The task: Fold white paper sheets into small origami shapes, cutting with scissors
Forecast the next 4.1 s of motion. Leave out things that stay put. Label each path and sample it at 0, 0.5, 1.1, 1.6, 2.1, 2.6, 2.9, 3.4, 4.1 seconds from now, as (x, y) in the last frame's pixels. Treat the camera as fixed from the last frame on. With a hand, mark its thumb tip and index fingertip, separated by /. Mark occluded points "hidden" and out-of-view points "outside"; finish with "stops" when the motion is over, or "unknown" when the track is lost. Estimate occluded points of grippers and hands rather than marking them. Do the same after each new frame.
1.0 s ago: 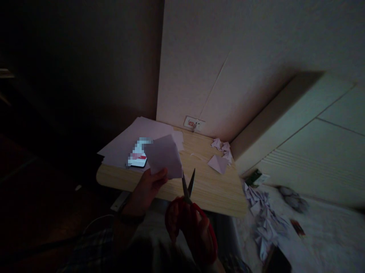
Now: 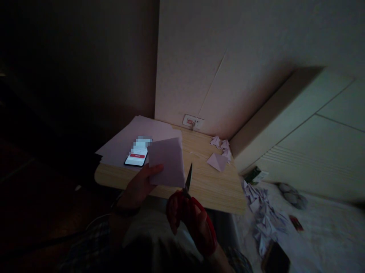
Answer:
red-handled scissors: (186, 199) (188, 200) (190, 201) (192, 192) (187, 195) (194, 182) (195, 181) (209, 179) (204, 190)
creased white paper sheet: (167, 162) (166, 164) (172, 165) (169, 167) (171, 170) (163, 161) (166, 161) (166, 176) (169, 158)
left hand: (164, 175)/(160, 164) (166, 166)/(162, 156) (158, 156)/(157, 147) (157, 165)/(155, 161) (166, 159)/(163, 164) (156, 153)/(154, 156) (158, 153)/(156, 157) (165, 159)/(165, 154) (161, 162)/(159, 150)

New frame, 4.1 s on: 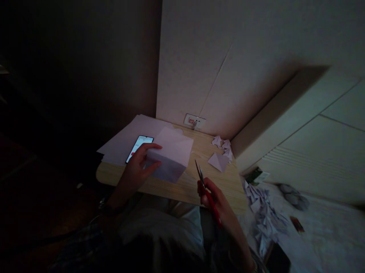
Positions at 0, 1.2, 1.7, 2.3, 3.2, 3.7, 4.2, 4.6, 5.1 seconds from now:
red-handled scissors: (205, 190) (201, 203) (203, 204) (204, 205) stops
creased white paper sheet: (170, 157) (177, 176) (173, 188) (175, 185) (176, 190) (174, 191) (173, 192) (174, 193) (175, 195)
left hand: (162, 161)/(160, 149) (169, 175)/(172, 168) (173, 180)/(170, 173) (171, 175)/(167, 168) (175, 182)/(169, 170) (174, 182)/(168, 177) (175, 184)/(165, 180) (175, 185)/(169, 180) (175, 186)/(171, 181)
right hand: (200, 195)/(200, 194) (197, 207)/(194, 208) (211, 214)/(192, 216) (218, 205)/(205, 231) (220, 201)/(207, 237) (218, 201)/(204, 238) (220, 201)/(205, 235) (219, 201)/(208, 239) (216, 205)/(202, 232)

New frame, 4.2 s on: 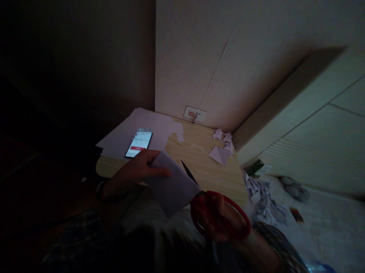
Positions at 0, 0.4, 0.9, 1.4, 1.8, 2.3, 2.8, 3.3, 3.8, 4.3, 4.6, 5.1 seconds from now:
red-handled scissors: (206, 199) (204, 196) (204, 195) (204, 197) (197, 196) (198, 196) (196, 193) (205, 165) (206, 156) stops
creased white paper sheet: (173, 183) (174, 184) (175, 186) (174, 185) (176, 197) (176, 195) (176, 197) (177, 183) (176, 168) (177, 169) (186, 169) (207, 162)
left hand: (174, 175)/(165, 171) (175, 177)/(169, 172) (175, 177)/(170, 172) (175, 178)/(172, 173) (178, 183)/(175, 181) (178, 183)/(177, 180) (179, 187)/(180, 183) (177, 174)/(169, 172) (176, 159)/(169, 156) (177, 159)/(173, 157) (179, 157)/(175, 157) (168, 152)/(162, 139)
right hand: (222, 191)/(206, 225) (220, 191)/(209, 229) (217, 195)/(203, 222) (213, 192)/(206, 223) (208, 191)/(199, 228) (207, 196)/(203, 231) (204, 190)/(197, 220) (203, 167)/(207, 167) (197, 166)/(196, 164) (187, 166)/(195, 174) (203, 165)/(203, 173) (217, 165)/(221, 177)

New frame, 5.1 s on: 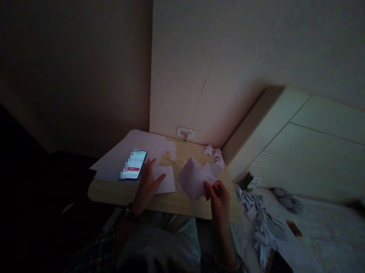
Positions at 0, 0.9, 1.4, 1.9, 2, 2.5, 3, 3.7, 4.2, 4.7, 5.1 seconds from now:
creased white paper sheet: (197, 179) (172, 202) (173, 195) (184, 194) (185, 196) (180, 199) (179, 204) (183, 208) (185, 211) (184, 208) (182, 209)
left hand: (162, 172)/(156, 160) (169, 190)/(171, 185) (168, 182)/(164, 186) (174, 186)/(167, 195) (175, 187)/(170, 196) (173, 186)/(170, 194) (176, 194)/(176, 195) (179, 198)/(174, 210) (183, 205)/(184, 202) (180, 199)/(180, 204) (176, 195)/(176, 202)
right hand: (205, 182)/(210, 193) (196, 181)/(202, 187) (209, 173)/(212, 168) (203, 179)/(202, 180) (201, 180)/(202, 178) (199, 193)/(189, 177) (194, 197)/(180, 178) (183, 199)/(187, 180) (190, 193)/(190, 183) (187, 192)/(188, 186) (185, 198)/(188, 187)

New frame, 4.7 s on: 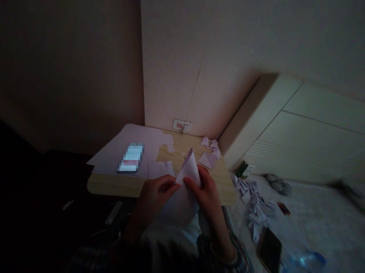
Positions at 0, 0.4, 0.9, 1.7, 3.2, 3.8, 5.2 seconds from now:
creased white paper sheet: (183, 193) (182, 193) (181, 190) (181, 192) (182, 201) (183, 205) (180, 193)
left hand: (179, 185)/(179, 189) (176, 181)/(176, 188) (174, 179)/(174, 181) (175, 182)/(167, 190) (180, 190)/(173, 200) (180, 196)/(174, 203) (176, 184)/(170, 192)
right hand: (186, 178)/(187, 173) (184, 183)/(186, 173) (187, 182)/(190, 175) (186, 183)/(186, 181) unknown

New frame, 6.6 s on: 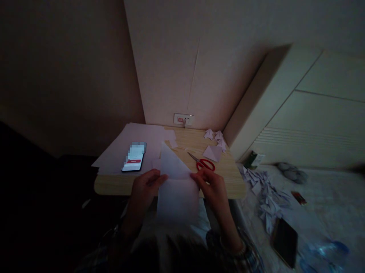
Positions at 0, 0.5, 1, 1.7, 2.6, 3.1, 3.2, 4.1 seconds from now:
creased white paper sheet: (177, 186) (176, 181) (180, 178) (185, 181) (195, 176) (181, 186) (179, 190) (170, 179)
left hand: (167, 175)/(159, 182) (166, 172)/(159, 178) (165, 171)/(163, 163) (177, 175)/(180, 177) (171, 172)/(171, 163) (176, 175)/(173, 172) (175, 175)/(173, 174) (157, 168)/(157, 168)
right hand: (191, 173)/(196, 184) (192, 172)/(191, 176) (195, 169)/(191, 172) (189, 175)/(186, 180) (218, 170)/(217, 178) (197, 176)/(198, 185) (197, 175)/(196, 182) (184, 198)/(173, 192)

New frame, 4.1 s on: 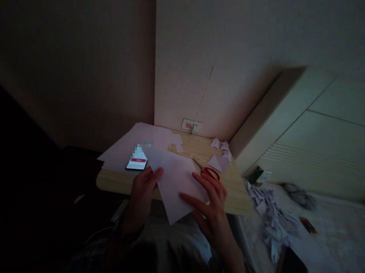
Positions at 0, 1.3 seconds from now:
creased white paper sheet: (178, 182) (189, 174)
left hand: (167, 168)/(165, 169) (181, 181)/(180, 174)
right hand: (191, 204)/(180, 195) (213, 186)/(209, 190)

